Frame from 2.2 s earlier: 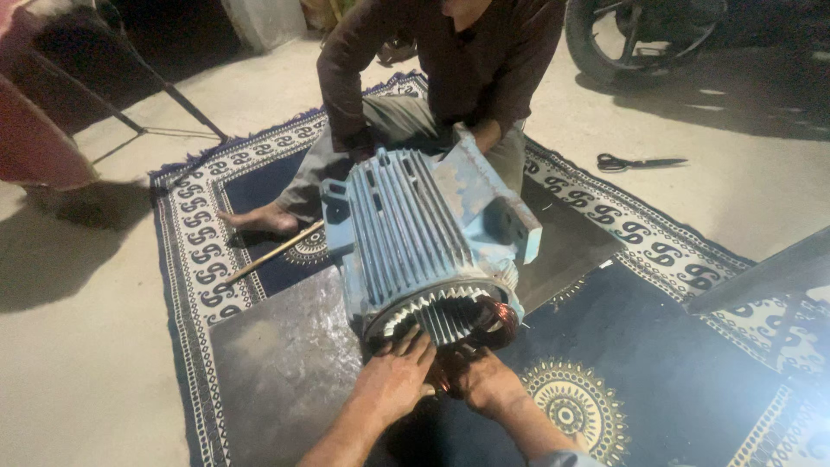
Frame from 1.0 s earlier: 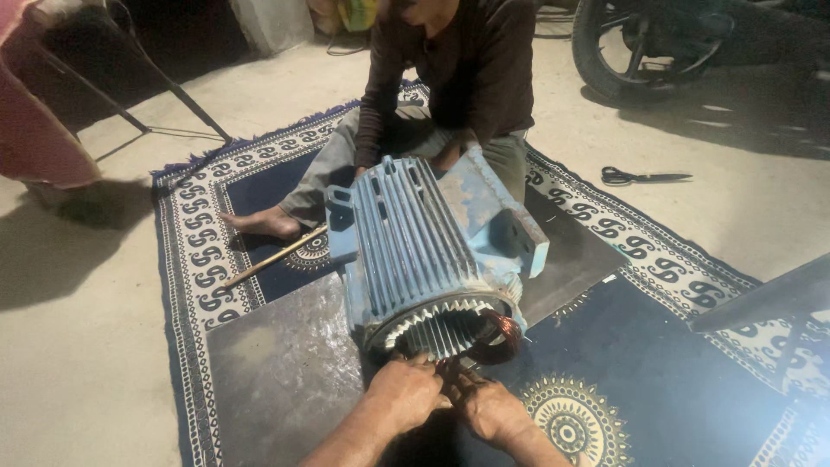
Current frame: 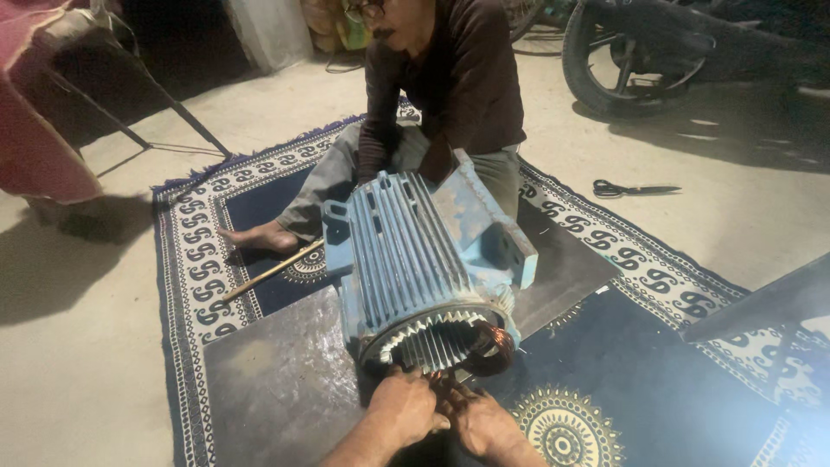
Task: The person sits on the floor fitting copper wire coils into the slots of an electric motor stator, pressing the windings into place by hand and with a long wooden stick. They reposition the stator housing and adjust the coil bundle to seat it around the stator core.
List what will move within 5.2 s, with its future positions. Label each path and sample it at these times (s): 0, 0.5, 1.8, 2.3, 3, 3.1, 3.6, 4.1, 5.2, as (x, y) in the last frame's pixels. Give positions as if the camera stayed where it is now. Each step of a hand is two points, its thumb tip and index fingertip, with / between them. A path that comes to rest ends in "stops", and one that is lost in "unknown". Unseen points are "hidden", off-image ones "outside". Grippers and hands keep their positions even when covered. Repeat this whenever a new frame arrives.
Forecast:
left hand: (444, 429)/(418, 406) (446, 429)/(424, 416) (447, 431)/(436, 411) stops
right hand: (451, 420)/(440, 397) (450, 422)/(441, 404) (451, 433)/(442, 400) (455, 433)/(449, 405) (451, 436)/(448, 407) (452, 436)/(446, 410) (454, 430)/(449, 404) (452, 426)/(449, 402) (455, 436)/(450, 405)

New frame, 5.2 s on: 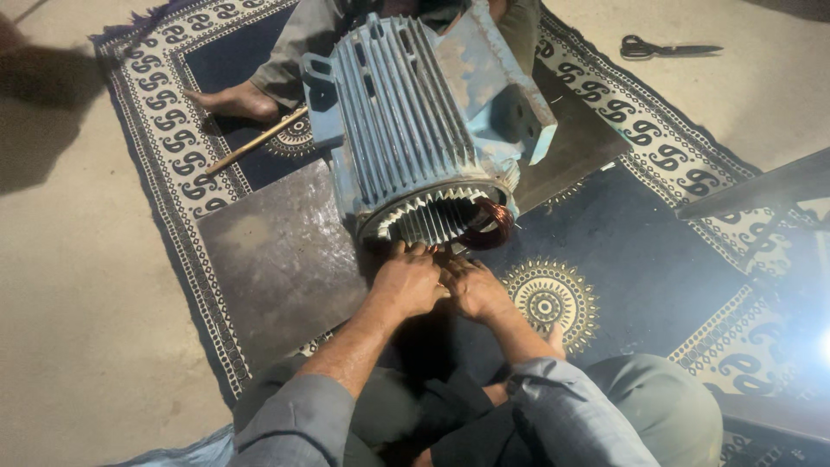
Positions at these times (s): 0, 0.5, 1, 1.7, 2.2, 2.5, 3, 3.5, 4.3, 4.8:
copper wire coil bundle: (440, 253) (437, 255) (435, 277) (443, 253) (440, 252) (441, 253) (451, 257) (443, 253) stops
left hand: (441, 298)/(431, 278) (444, 294)/(430, 265) (452, 249)/(418, 168) (448, 303)/(444, 263) (445, 289)/(431, 267) (445, 291)/(433, 271) (454, 291)/(437, 270) (455, 296)/(441, 264) (446, 301)/(428, 285) (450, 296)/(443, 268)
right hand: (446, 299)/(442, 273) (446, 289)/(433, 266) (439, 286)/(430, 267) (447, 292)/(442, 258) (450, 289)/(447, 265) (451, 290)/(443, 263) (471, 265)/(466, 254) (447, 257)/(444, 262) (433, 260)/(431, 263) (448, 255)/(453, 267)

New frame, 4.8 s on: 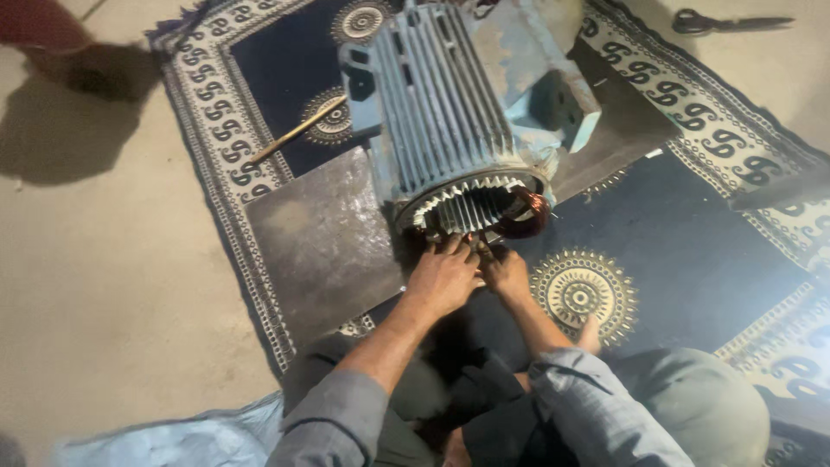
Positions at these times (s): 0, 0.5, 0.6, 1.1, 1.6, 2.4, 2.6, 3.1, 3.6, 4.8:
copper wire coil bundle: (471, 243) (475, 241) (476, 240) (478, 244) (471, 242) (469, 241) (463, 243) (466, 253) (463, 227) (463, 227)
left hand: (481, 283)/(475, 256) (484, 285)/(478, 258) (484, 287)/(477, 261) (495, 291)/(484, 264) (485, 302)/(482, 262) (466, 308)/(476, 260) (465, 301)/(468, 261) (479, 291)/(467, 266) (427, 163)/(390, 111) (656, 171)/(705, 98)
right hand: (480, 242)/(484, 255) (486, 247)/(486, 250) (486, 246)/(484, 254) (492, 257)/(496, 269) (490, 257)/(490, 262) (479, 252)/(472, 249) (473, 252)/(470, 245) (487, 258)/(494, 265) (588, 209)/(582, 201) (610, 167)/(619, 161)

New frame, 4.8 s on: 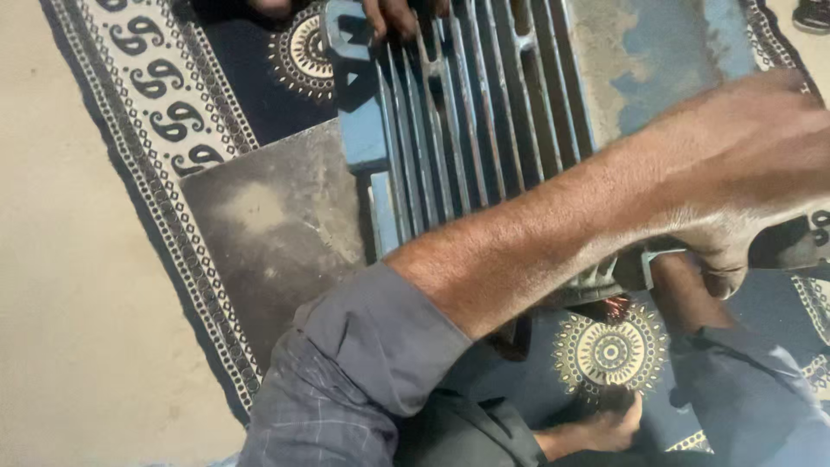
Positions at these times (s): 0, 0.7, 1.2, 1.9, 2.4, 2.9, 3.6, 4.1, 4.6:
blue finned motor stator housing: (519, 123) (349, 194) (285, 179) (277, 208) (303, 178) (327, 216) (337, 215) (337, 215) (372, 223)
left hand: (734, 229)/outside (401, 268)/(355, 163) (200, 246)/(113, 132) (304, 310)/(182, 257) (374, 342)/(322, 297) (229, 335)/(180, 262) (82, 279)/(92, 218) (56, 307)/(103, 265) (429, 398)/(395, 338)
right hand: (653, 180)/(659, 170) (593, 149)/(621, 122) (429, 154)/(491, 112) (489, 35)/(489, 57) (465, 4)/(471, 20) (517, 141)/(525, 164) (454, 273)/(490, 242) (473, 270)/(503, 241) (577, 108)/(592, 103)

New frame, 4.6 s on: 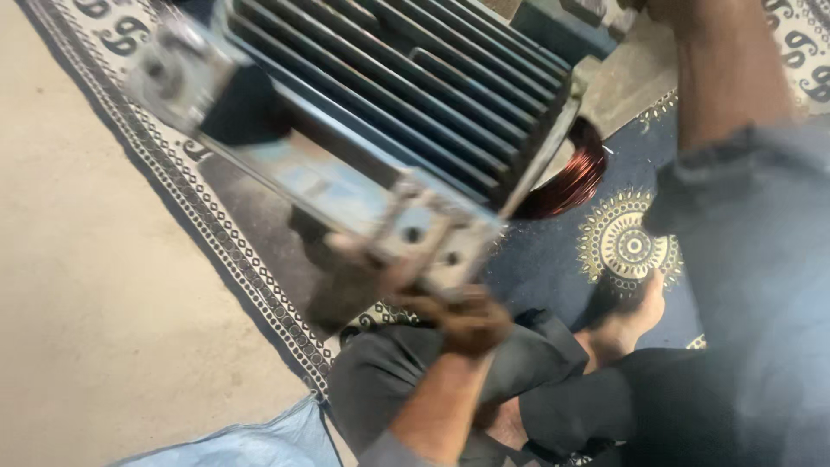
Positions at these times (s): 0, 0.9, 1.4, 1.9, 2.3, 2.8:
blue finned motor stator housing: (383, 104) (351, 120) (413, 113) (355, 115) (343, 88) (362, 108)
left hand: (469, 297)/(426, 252) (248, 216)/(261, 184) (233, 77)/(274, 78) (181, 74)/(191, 50) (268, 192)/(223, 175) (259, 156)/(228, 141)
right hand: (556, 13)/(570, 5) outside (613, 43)/(643, 67) unknown

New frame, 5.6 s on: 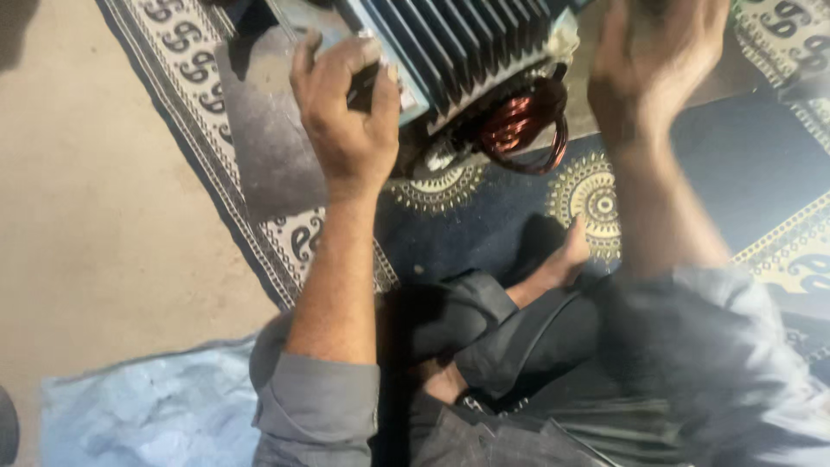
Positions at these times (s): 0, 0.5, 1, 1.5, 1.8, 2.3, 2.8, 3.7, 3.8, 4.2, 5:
blue finned motor stator housing: (441, 52) (411, 121) (431, 14) stops
copper wire coil bundle: (521, 126) (509, 117) (504, 121) (496, 128) (495, 126) (490, 128) (483, 134) (474, 139) (470, 140) (472, 143) (495, 132)
left hand: (390, 69)/(376, 52) (345, 124)/(313, 105) (452, 203)/(446, 199) (466, 145)/(447, 142) (473, 133)/(446, 124) (472, 128)/(458, 109) (454, 158)/(448, 153) (432, 159)/(423, 167) (429, 160)/(423, 169) (424, 169)/(432, 164) (457, 155)/(452, 148)

